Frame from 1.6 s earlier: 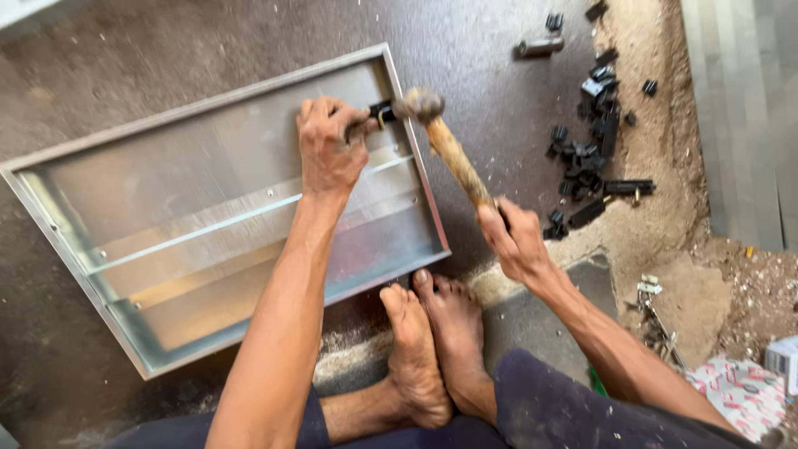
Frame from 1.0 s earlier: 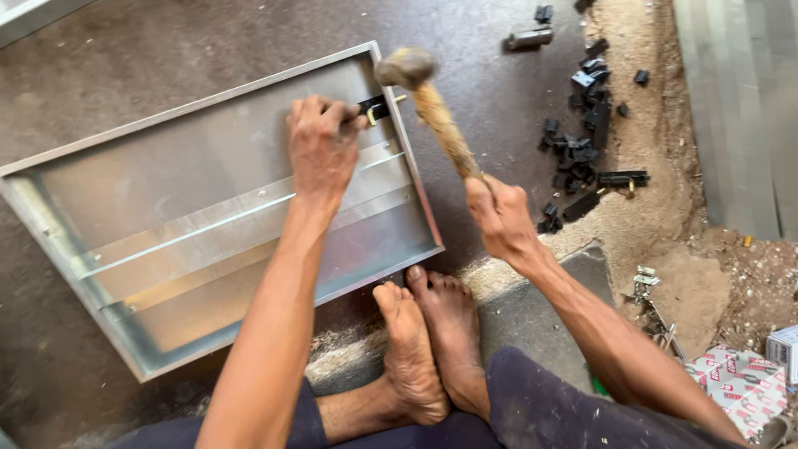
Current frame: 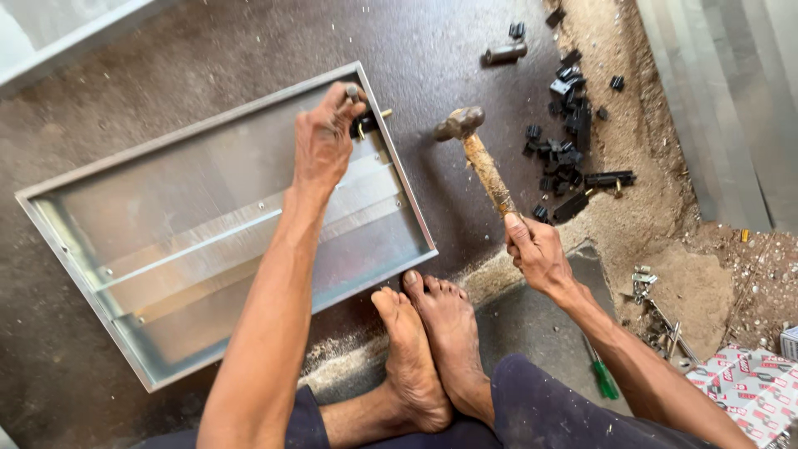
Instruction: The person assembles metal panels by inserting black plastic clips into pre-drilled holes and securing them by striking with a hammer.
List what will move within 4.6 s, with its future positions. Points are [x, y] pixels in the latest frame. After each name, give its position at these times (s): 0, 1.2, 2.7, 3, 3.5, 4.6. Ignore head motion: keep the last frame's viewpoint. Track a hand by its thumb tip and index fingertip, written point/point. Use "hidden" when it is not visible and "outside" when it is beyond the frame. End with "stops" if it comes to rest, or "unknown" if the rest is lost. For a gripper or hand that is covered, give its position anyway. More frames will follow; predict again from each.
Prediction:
wooden-handled ball-peen hammer: [486, 172] [515, 197] [688, 86] [424, 159] [548, 244] [548, 244]
black slide latch with brass bolt: [365, 123] [365, 123] [365, 123] [365, 123] [387, 125] [370, 114]
thin steel punch: [353, 95] [527, 145] stops
thick dark steel cylindrical punch: [504, 54] [494, 47] [371, 101] [363, 100] [455, 187] [455, 187]
left hand: [361, 99]/[359, 92] [484, 69]/[482, 48] [364, 111]/[364, 88] [359, 99]/[359, 83] [374, 136]/[360, 121] [314, 281]/[306, 287]
right hand: [514, 219]/[514, 246] [527, 243]/[530, 269] [577, 182]/[537, 183] [464, 208]/[477, 233] [566, 211]/[563, 212] [404, 199]/[401, 180]

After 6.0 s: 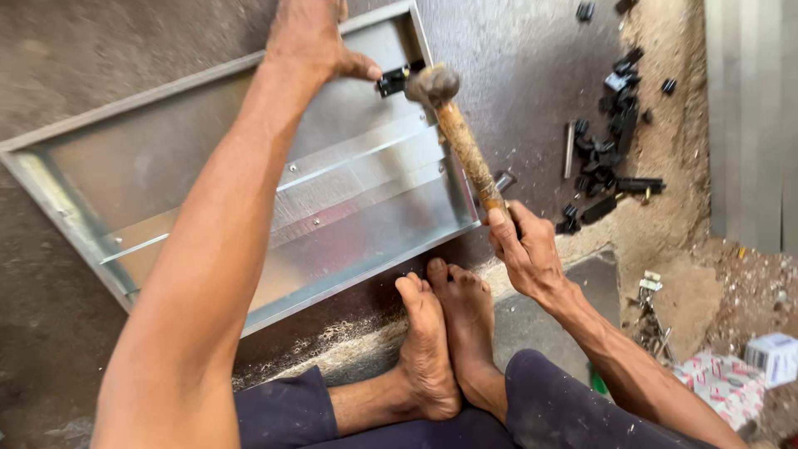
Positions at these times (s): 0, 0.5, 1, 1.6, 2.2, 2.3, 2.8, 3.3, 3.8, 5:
rectangular sheet-metal panel: [256, 181] [249, 189] [249, 189] [249, 189] [249, 189] [249, 189] [249, 189] [412, 169] [247, 217] [221, 178]
wooden-handled ball-peen hammer: [465, 147] [465, 143] [458, 144] [696, 139] [443, 180] [465, 203] [515, 148] [532, 180] stops
black slide latch with brass bolt: [399, 80] [399, 80] [399, 80] [399, 80] [399, 80] [399, 80] [399, 80] hidden hidden [126, 283]
left hand: [378, 77]/[341, 16] [381, 73]/[340, 24] [381, 75]/outside [377, 79]/outside [371, 72]/outside [367, 74]/[335, 12] [394, 154]/[367, 152] [433, 343]/[382, 289] [272, 340]/[246, 282] [344, 279]/[315, 271]
right hand: [496, 216]/[492, 232] [495, 209]/[499, 238] [492, 209]/[489, 233] [557, 199]/[530, 212] [475, 234]/[467, 239] [489, 249]/[483, 264] [512, 216]/[511, 193] [451, 267]/[450, 200] [412, 311]/[415, 319] [586, 133]/[594, 120]

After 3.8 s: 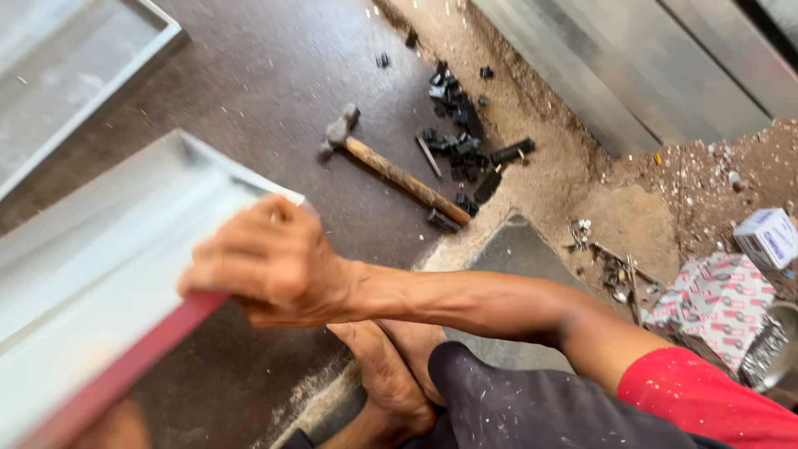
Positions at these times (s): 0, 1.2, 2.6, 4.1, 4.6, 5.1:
rectangular sheet-metal panel: [112, 281] [150, 297] [179, 271] stops
left hand: [156, 352]/[139, 327] [280, 319]/[256, 324] [267, 281]/[249, 268] [603, 325]/[635, 307] [622, 312]/[651, 307] [611, 308]/[632, 306]
right hand: [211, 278]/[189, 274] [417, 119]/[419, 108] [457, 164]/[456, 158] outside unknown

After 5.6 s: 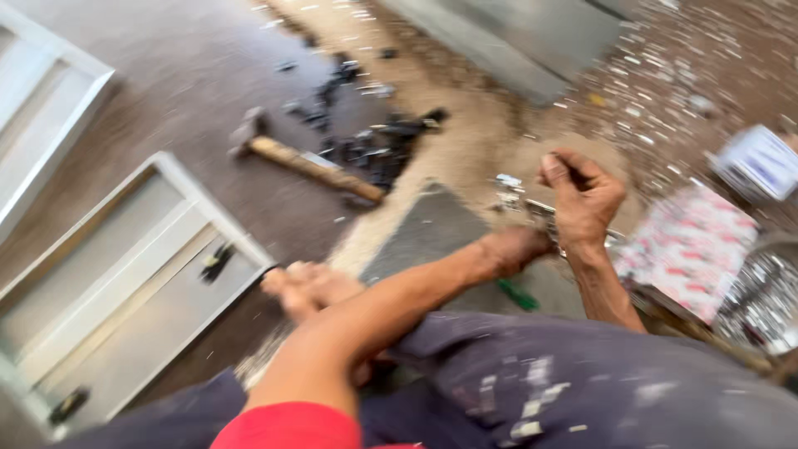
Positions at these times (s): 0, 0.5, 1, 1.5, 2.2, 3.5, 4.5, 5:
rectangular sheet-metal panel: [131, 293] [131, 293] [131, 293] [49, 311] [24, 305] stops
wooden-handled ball-peen hammer: [305, 166] [305, 166] [305, 166] [305, 166] [305, 166] [237, 214] [369, 239] [330, 231]
black slide latch with brass bolt: [217, 262] [217, 262] [228, 286] [198, 256] [191, 237] [154, 227] [67, 237] [67, 237]
thin steel punch: [284, 184] [284, 184] [284, 184] [284, 184] [284, 184] [284, 184] [223, 170] [88, 209]
left hand: [524, 262]/[544, 257] [232, 265]/[227, 275] [175, 289]/[158, 277] [150, 267]/[147, 260] [160, 248]/[149, 242] [165, 234]/[155, 234] [215, 176]/[214, 166] [100, 208]/[93, 197]
right hand: [551, 162]/[553, 152] [264, 99]/[264, 94] [201, 89]/[202, 90] [182, 221]/[174, 214] [168, 240]/[177, 228] [244, 239]/[275, 248] [368, 262]/[388, 280] [330, 255]/[358, 270]

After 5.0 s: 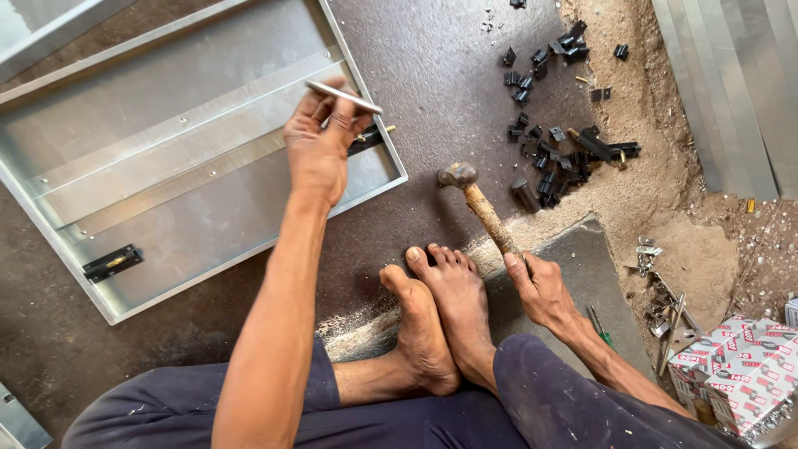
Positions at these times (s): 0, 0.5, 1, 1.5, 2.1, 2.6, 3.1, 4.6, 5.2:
wooden-handled ball-peen hammer: [489, 222] [625, 139] [436, 155] [596, 153] [486, 184] [592, 134] [526, 150] [533, 227] [533, 227]
thin steel punch: [344, 97] [378, 121] [364, 122] [434, 181] [496, 233] stops
thick dark steel cylindrical punch: [525, 197] [525, 197] hidden hidden [368, 116] [375, 113] [378, 116] hidden [509, 224]
left hand: [351, 101]/[347, 85] [377, 130]/[378, 114] [360, 124]/[364, 114] [523, 199]/[527, 192] [366, 118]/[370, 97] [374, 120]/[373, 101] [372, 118]/[370, 97] [381, 173]/[359, 142] [367, 180]/[353, 160]
right hand: [509, 257]/[518, 281] [563, 218]/[541, 222] [483, 205]/[501, 222] [598, 213]/[588, 240] [511, 229]/[514, 256] [513, 201]/[513, 217] [515, 205]/[515, 212] [476, 219]/[477, 208] [450, 238]/[446, 227]

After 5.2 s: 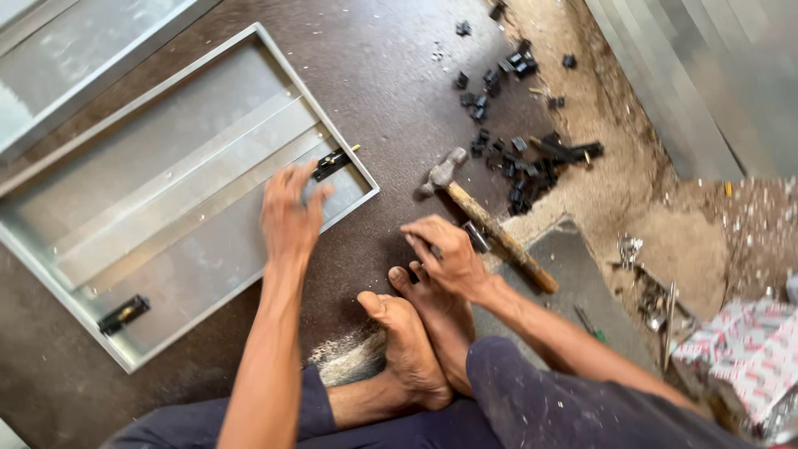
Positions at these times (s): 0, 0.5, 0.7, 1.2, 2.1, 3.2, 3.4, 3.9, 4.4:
rectangular sheet-metal panel: [181, 200] [96, 183] [170, 195] [173, 197] [168, 200] [141, 191] stops
wooden-handled ball-peen hammer: [489, 227] [489, 227] [489, 227] [459, 215] [373, 188] [387, 176] [359, 176] [388, 144] [421, 209]
black slide latch with brass bolt: [123, 314] outside [89, 312] stops
black slide latch with brass bolt: [332, 163] [288, 76] [309, 141] stops
left hand: [328, 192]/[314, 176] [274, 168]/[241, 171] [318, 219]/[297, 212] [321, 221]/[307, 215] [323, 222]/[311, 217] [287, 128]/[274, 129] [296, 129]/[277, 129] [289, 128]/[284, 121] [302, 141]/[286, 132]
right hand: [409, 238]/[404, 228] [333, 169]/[335, 141] [417, 215]/[426, 192] [490, 255]/[510, 243] [410, 234]/[421, 246] [415, 230]/[424, 238] [409, 215]/[419, 229] [432, 206]/[434, 226] [456, 245]/[464, 253]

